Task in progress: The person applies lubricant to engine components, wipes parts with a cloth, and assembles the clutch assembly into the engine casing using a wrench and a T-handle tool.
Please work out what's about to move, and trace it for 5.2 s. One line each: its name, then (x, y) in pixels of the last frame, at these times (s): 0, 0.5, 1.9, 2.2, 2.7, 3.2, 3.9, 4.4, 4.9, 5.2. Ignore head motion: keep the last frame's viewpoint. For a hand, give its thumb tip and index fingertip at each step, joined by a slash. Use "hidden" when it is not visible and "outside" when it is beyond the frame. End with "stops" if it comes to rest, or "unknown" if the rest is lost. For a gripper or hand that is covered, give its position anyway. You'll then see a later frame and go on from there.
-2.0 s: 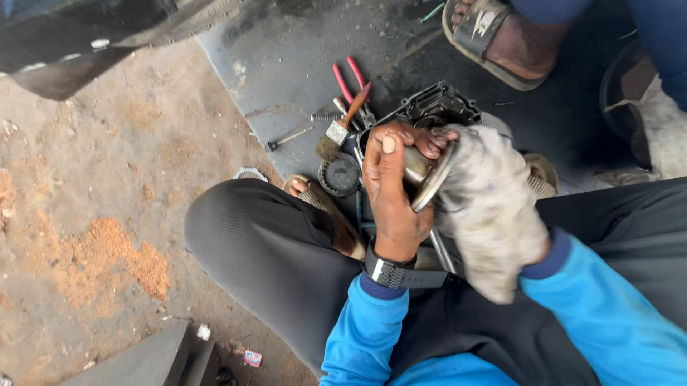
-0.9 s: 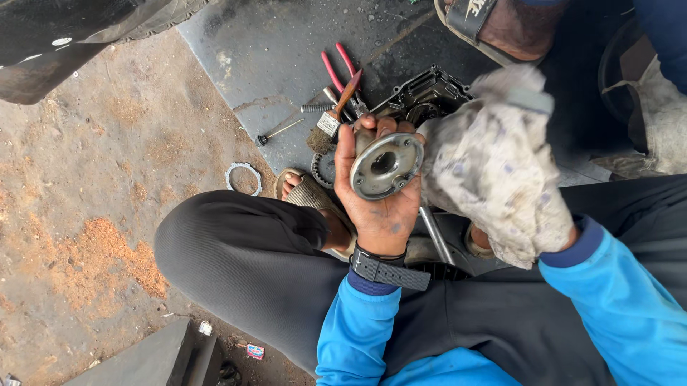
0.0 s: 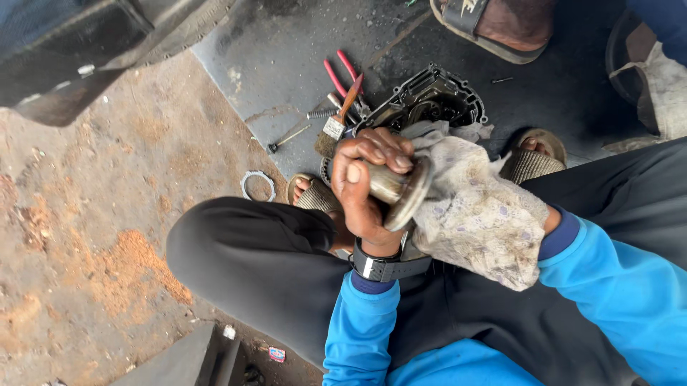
round flanged metal hub: (401, 191) (373, 160) (410, 176) (394, 149) (451, 182) (426, 214) (434, 215) (430, 216) stops
stained grey rag: (474, 209) (511, 167) (457, 192) (499, 172) (437, 147) stops
left hand: (357, 166)/(379, 161) (334, 141)/(351, 133) (371, 173)/(385, 163) (354, 149)/(368, 130) (423, 197)/(444, 156) (414, 153)/(432, 190) (429, 156)/(422, 188) (424, 153)/(419, 192) stops
right hand: (408, 189)/(393, 146) (452, 166)/(437, 113) (420, 184)/(402, 142) (472, 168)/(443, 130) (492, 157)/(483, 134) (440, 213)/(452, 192) (451, 206)/(457, 185) (446, 210)/(460, 180) (443, 208)/(458, 186) (443, 212)/(453, 186)

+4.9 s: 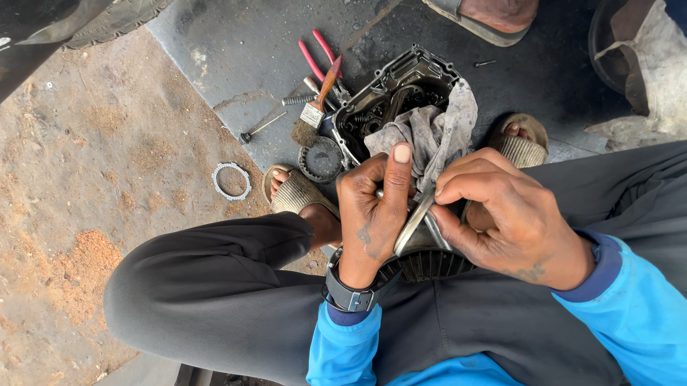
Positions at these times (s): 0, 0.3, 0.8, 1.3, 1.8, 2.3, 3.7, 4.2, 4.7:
round flanged metal hub: (414, 220) (413, 223) (415, 230) (408, 222) (522, 168) (282, 166) (234, 212) (218, 231) (372, 215)
steel T-handle wrench: hidden hidden hidden hidden hidden hidden (348, 131) (309, 163) (307, 167)
dark blue cloth strip: hidden hidden hidden hidden hidden hidden (265, 159) (300, 153) (276, 261)
left hand: (403, 149)/(406, 190) (403, 151)/(402, 191) (391, 160)/(411, 199) (387, 156)/(402, 194) (525, 208)/(521, 167) (309, 174)/(266, 153) (279, 202)/(227, 195) (267, 207)/(221, 199) (390, 254)/(371, 197)
right hand: (428, 211)/(445, 188) (428, 214)/(439, 189) (441, 216)/(460, 186) (421, 217)/(433, 183) (521, 145)/(504, 132) (425, 228)/(415, 225) (381, 194)/(376, 186) (357, 187)/(338, 178) (394, 132)/(399, 129)

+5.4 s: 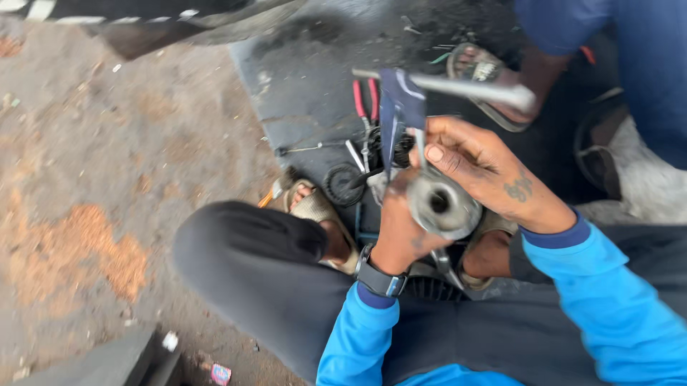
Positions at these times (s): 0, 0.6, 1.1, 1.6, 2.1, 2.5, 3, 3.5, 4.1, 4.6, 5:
round flanged metal hub: (442, 204) (457, 196) (401, 268) (398, 239) (392, 175) (416, 184) (432, 197) (466, 211) (450, 201) (451, 210) (461, 221)
steel T-handle wrench: (421, 88) (616, 102) (671, 121) outside (588, 164) (611, 191) outside outside (597, 240) outside outside
dark blue cloth strip: (399, 113) (604, 116) (609, 178) (421, 252) (389, 226) stops
left hand: (460, 215)/(442, 178) (478, 210)/(473, 169) (422, 259)/(419, 240) (398, 263)/(392, 235) (419, 172)/(408, 165) (440, 185)/(431, 174) (455, 208)/(449, 187) (494, 226)/(486, 200) (472, 204)/(460, 185) (468, 216)/(458, 194) (481, 225)/(469, 200)
right hand: (436, 149)/(418, 141) (601, 133)/(592, 115) (614, 149)/(630, 106) (682, 156)/(638, 142) (559, 176)/(550, 161) (564, 205)/(576, 205) (646, 235)/(640, 221) (610, 250)/(582, 226) (598, 309)/(584, 269) (662, 378)/(647, 312) outside/(669, 333)

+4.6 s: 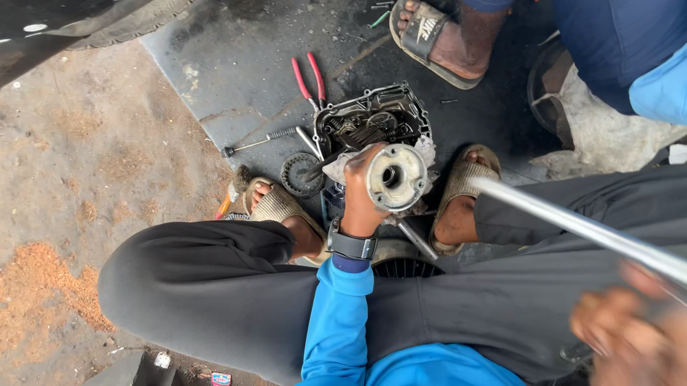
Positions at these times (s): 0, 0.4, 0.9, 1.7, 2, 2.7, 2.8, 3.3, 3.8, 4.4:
round flanged metal hub: (396, 177) (405, 187) (414, 204) (399, 203) (405, 192) (451, 201) (454, 197) (455, 182) (455, 182) (443, 186)
steel T-handle wrench: (623, 244) (644, 277) (556, 270) (519, 279) (500, 291) (625, 313) (581, 296) (658, 339) (585, 311) (664, 335)
left hand: (414, 180)/(400, 159) (425, 188)/(409, 164) (439, 202)/(428, 180) (420, 197)/(402, 173) (421, 177)/(412, 175) (483, 177)/(462, 179) (484, 172)/(464, 174) (484, 167)/(469, 166) (479, 172)/(473, 164) (470, 174)/(465, 164)
right hand: (601, 308)/(586, 246) (624, 329)/(606, 264) (552, 313)/(555, 273) (499, 323)/(512, 285) (516, 337)/(524, 307) (591, 358)/(597, 321) (565, 335)/(575, 300) (559, 328)/(564, 298) (615, 354)/(597, 318) (603, 360)/(604, 357)

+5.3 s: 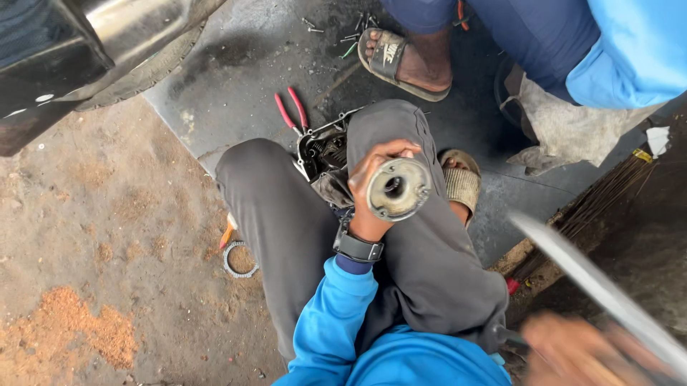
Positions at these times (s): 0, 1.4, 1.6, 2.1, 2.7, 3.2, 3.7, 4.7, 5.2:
round flanged metal hub: (398, 189) (376, 192) (376, 205) (391, 260) (387, 316) (379, 330) (382, 325) (389, 322) (382, 322)
steel T-handle wrench: (612, 300) (605, 298) (541, 256) (456, 237) (357, 265) (348, 264) stops
left hand: (417, 161)/(402, 164) (400, 169)/(384, 161) (403, 182)/(384, 173) (417, 232)/(395, 234) (400, 342)/(392, 298) (398, 359)/(396, 325) (400, 339)/(384, 309) (392, 331)/(372, 306) (382, 327)/(369, 300)
right hand: (511, 287)/(506, 275) (583, 321)/(556, 284) (521, 298)/(524, 263) (471, 286)/(446, 271) (409, 333)/(400, 315) (399, 349)/(385, 323) (403, 290)/(386, 273) (396, 305)/(383, 292) (402, 294)/(396, 282)

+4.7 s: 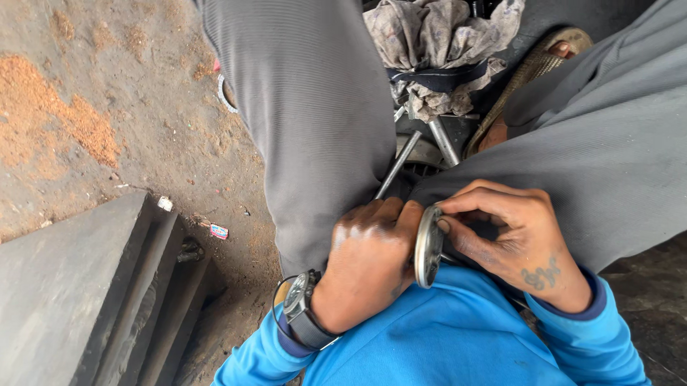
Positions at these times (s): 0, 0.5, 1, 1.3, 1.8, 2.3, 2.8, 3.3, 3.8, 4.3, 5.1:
round flanged metal hub: (428, 247) (419, 242) (399, 248) (408, 244) (411, 252) (403, 254) (420, 248) (423, 240) (428, 240) (428, 229) (428, 217)
left hand: (426, 256)/(415, 221) (414, 244)/(413, 212) (428, 249)/(415, 222) (430, 224)/(416, 214) (430, 219)/(419, 218) (425, 216)/(407, 222) (422, 231)/(431, 205) (419, 221)/(419, 209) (418, 229)/(414, 217) (416, 219)/(412, 212) (415, 216)/(410, 210)
right hand: (444, 230)/(435, 210) (457, 220)/(456, 204) (462, 217)/(452, 192) (434, 244)/(437, 255) (423, 254)/(421, 257) (432, 258)/(425, 257) (428, 278)/(449, 247) (394, 277)/(415, 254) (423, 281)/(432, 264) (429, 251)/(434, 250) (414, 238)/(424, 241)

